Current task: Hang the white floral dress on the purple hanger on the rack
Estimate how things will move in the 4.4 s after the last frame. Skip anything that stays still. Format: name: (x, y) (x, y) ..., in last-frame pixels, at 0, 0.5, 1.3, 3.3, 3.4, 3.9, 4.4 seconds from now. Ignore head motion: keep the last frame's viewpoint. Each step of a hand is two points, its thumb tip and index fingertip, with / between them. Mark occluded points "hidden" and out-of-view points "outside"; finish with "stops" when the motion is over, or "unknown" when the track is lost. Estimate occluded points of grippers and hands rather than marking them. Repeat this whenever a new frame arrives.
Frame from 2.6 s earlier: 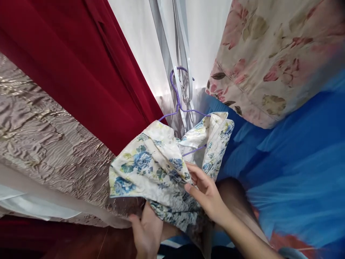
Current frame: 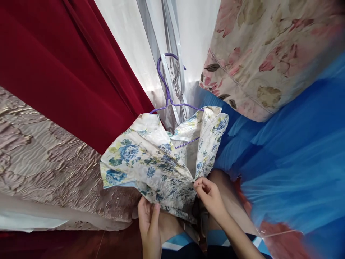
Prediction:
white floral dress: (167, 165) (172, 157) (172, 159) (195, 168) (195, 173) (205, 212) (192, 194)
left hand: (157, 201)/(146, 192) (190, 191)/(190, 186) (188, 192)/(189, 193) (156, 157)/(160, 160) (175, 161)/(179, 165) (192, 211)/(196, 200) (146, 199)/(138, 201)
right hand: (195, 184)/(197, 190) (192, 190)/(195, 196) (177, 148)/(178, 155) (191, 194)/(187, 189) (188, 200)/(184, 181) (208, 203)/(203, 205) (229, 161)/(222, 154)

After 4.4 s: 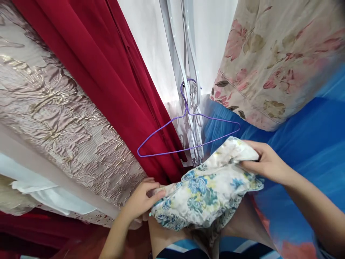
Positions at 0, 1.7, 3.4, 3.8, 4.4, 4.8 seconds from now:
white floral dress: (205, 191) (206, 167) (206, 170) (197, 176) (201, 170) (202, 163)
purple wire hanger: (187, 117) (187, 117) hidden hidden (202, 109) (202, 109)
left hand: (164, 192)/(157, 194) (157, 137)/(159, 137) unknown
right hand: (239, 163)/(232, 157) (244, 121)/(241, 128) (199, 234)/(194, 193) (213, 206)/(209, 205) (204, 195)/(210, 204) (214, 185)/(219, 195)

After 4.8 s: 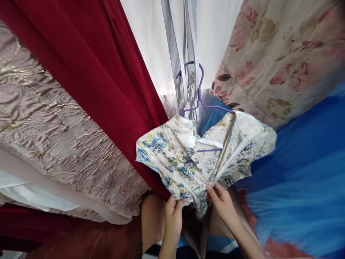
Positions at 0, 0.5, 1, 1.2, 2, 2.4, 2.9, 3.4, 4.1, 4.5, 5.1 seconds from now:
white floral dress: (197, 162) (192, 158) (190, 161) (191, 162) (194, 159) (196, 160) (202, 171) (201, 170) (201, 169) (202, 170) (201, 173)
left hand: (184, 196)/(183, 191) (178, 195)/(169, 188) (167, 194)/(164, 192) (168, 192)/(166, 192) (206, 218)/(205, 211) (203, 224)/(204, 224) (212, 239)/(211, 238) (211, 240)/(209, 239) (212, 240)/(212, 237) (210, 240)/(210, 236) (205, 243)/(204, 247)
right hand: (207, 186)/(212, 196) (210, 188)/(212, 195) (212, 186)/(214, 197) (212, 188)/(214, 199) (208, 207)/(212, 221) (203, 216)/(207, 228) (212, 233)/(212, 234) (213, 232)/(212, 231) (214, 234)/(212, 231) (213, 236)/(207, 233) (207, 232)/(204, 232)

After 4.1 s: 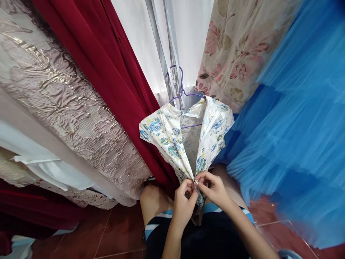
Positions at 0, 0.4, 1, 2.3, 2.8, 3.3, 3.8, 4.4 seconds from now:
white floral dress: (188, 144) (188, 144) (187, 145) (186, 151) (190, 149) (190, 145) (187, 148) (202, 144)
left hand: (197, 188)/(197, 187) (196, 189)/(195, 187) (192, 190)/(191, 193) (203, 196)/(202, 199) (179, 120)/(184, 112) (182, 104)/(185, 105) (133, 114)/(134, 113) (180, 139)/(181, 142)
right hand: (197, 183)/(196, 182) (197, 184)/(192, 182) (191, 179)/(189, 180) (189, 107)/(190, 110) (192, 117)/(189, 119) (189, 119)/(183, 120) (189, 153)/(189, 156) (196, 159)/(195, 161)

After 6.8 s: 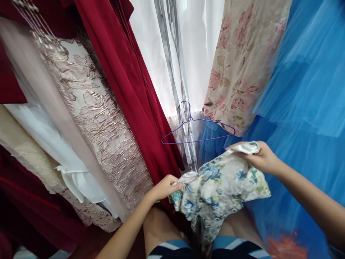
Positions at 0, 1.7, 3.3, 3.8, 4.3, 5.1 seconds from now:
white floral dress: (218, 189) (206, 167) (151, 190) (184, 183) (181, 177) (183, 176)
purple wire hanger: (191, 122) (191, 122) hidden hidden (182, 125) (182, 125)
left hand: (185, 187)/(177, 195) (169, 140)/(169, 135) unknown
right hand: (232, 159)/(226, 155) (236, 134)/(238, 123) (183, 245)/(166, 191) (202, 195)/(201, 194) (194, 196)/(196, 197) (198, 191)/(198, 195)

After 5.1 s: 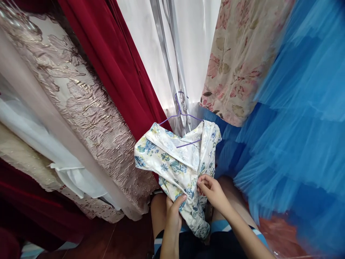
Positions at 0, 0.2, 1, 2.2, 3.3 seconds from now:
white floral dress: (182, 167) (183, 168) (185, 155) stops
left hand: (186, 193)/(176, 180) (180, 188)/(175, 182) (190, 168)/(186, 166) (204, 187)/(205, 191) (197, 190)/(197, 188)
right hand: (197, 180)/(198, 184) (202, 182)/(204, 189) (205, 191)/(205, 194) (205, 186)/(205, 190) (200, 185)/(202, 191)

